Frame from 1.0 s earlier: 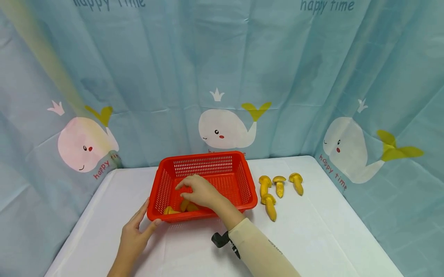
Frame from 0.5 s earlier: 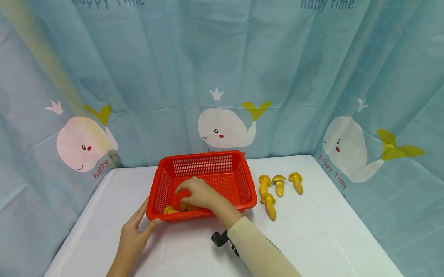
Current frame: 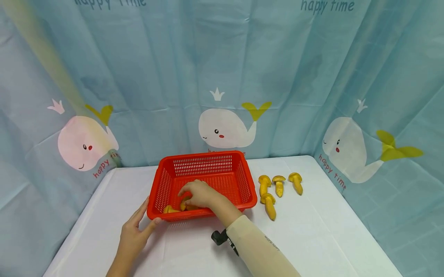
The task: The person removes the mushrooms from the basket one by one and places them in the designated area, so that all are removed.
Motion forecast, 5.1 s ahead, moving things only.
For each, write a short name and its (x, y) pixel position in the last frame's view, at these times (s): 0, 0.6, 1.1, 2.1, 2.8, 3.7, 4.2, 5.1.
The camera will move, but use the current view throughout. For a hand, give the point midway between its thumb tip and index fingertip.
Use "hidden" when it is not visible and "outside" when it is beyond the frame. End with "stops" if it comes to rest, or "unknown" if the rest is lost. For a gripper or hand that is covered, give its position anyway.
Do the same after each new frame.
yellow mushroom: (186, 206) (186, 205) (186, 204) (191, 202) (194, 189) (216, 197) (230, 198) (243, 199)
right hand: (176, 202) (178, 204) (179, 205) (184, 201) (188, 182) (210, 188) (225, 189) (237, 192)

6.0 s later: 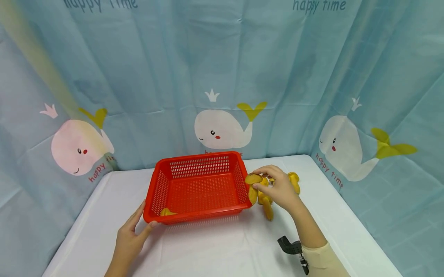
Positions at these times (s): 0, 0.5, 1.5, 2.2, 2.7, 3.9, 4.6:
yellow mushroom: (253, 189) (263, 184) (283, 188) (283, 195) (284, 201) (285, 206) (284, 207)
right hand: (249, 180) (262, 176) (279, 181) (278, 188) (278, 193) stops

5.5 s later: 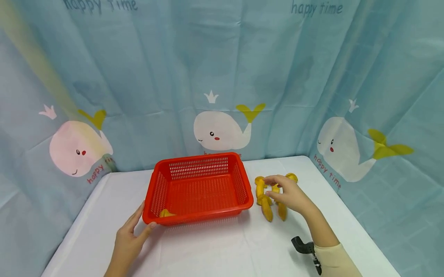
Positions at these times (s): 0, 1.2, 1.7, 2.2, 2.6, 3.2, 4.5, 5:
right hand: (261, 188) (201, 194) (184, 195) (169, 196) (156, 195) (154, 194) (158, 208) (160, 213)

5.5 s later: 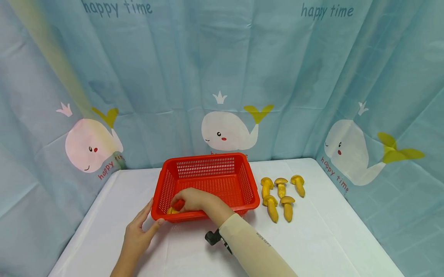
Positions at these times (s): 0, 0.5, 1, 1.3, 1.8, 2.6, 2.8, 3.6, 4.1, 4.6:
yellow mushroom: (173, 211) (172, 211) (172, 211) (172, 211) (173, 210) (177, 205) (179, 201) (190, 196) (204, 200) (218, 202)
right hand: (169, 212) (167, 213) (167, 212) (167, 212) (167, 212) (168, 203) (169, 198) (182, 188) (197, 191) (213, 193)

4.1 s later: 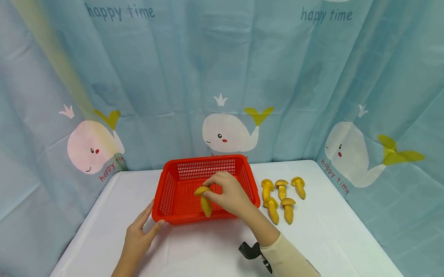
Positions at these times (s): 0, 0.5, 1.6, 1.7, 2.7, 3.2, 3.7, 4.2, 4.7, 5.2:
yellow mushroom: (205, 201) (219, 203) (238, 206) (239, 206) (254, 196) (265, 192) (272, 190) (283, 188) (289, 190) (296, 193)
right hand: (197, 192) (214, 194) (233, 197) (234, 197) (251, 188) (262, 184) (270, 182) (279, 181) (286, 181) (292, 183)

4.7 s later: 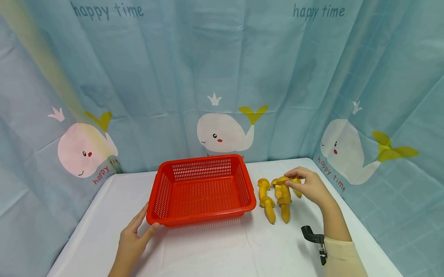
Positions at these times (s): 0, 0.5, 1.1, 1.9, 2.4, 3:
yellow mushroom: (285, 189) (292, 192) (298, 197) (303, 205) stops
right hand: (282, 181) (288, 182) (294, 188) (298, 196) (298, 198) (298, 200)

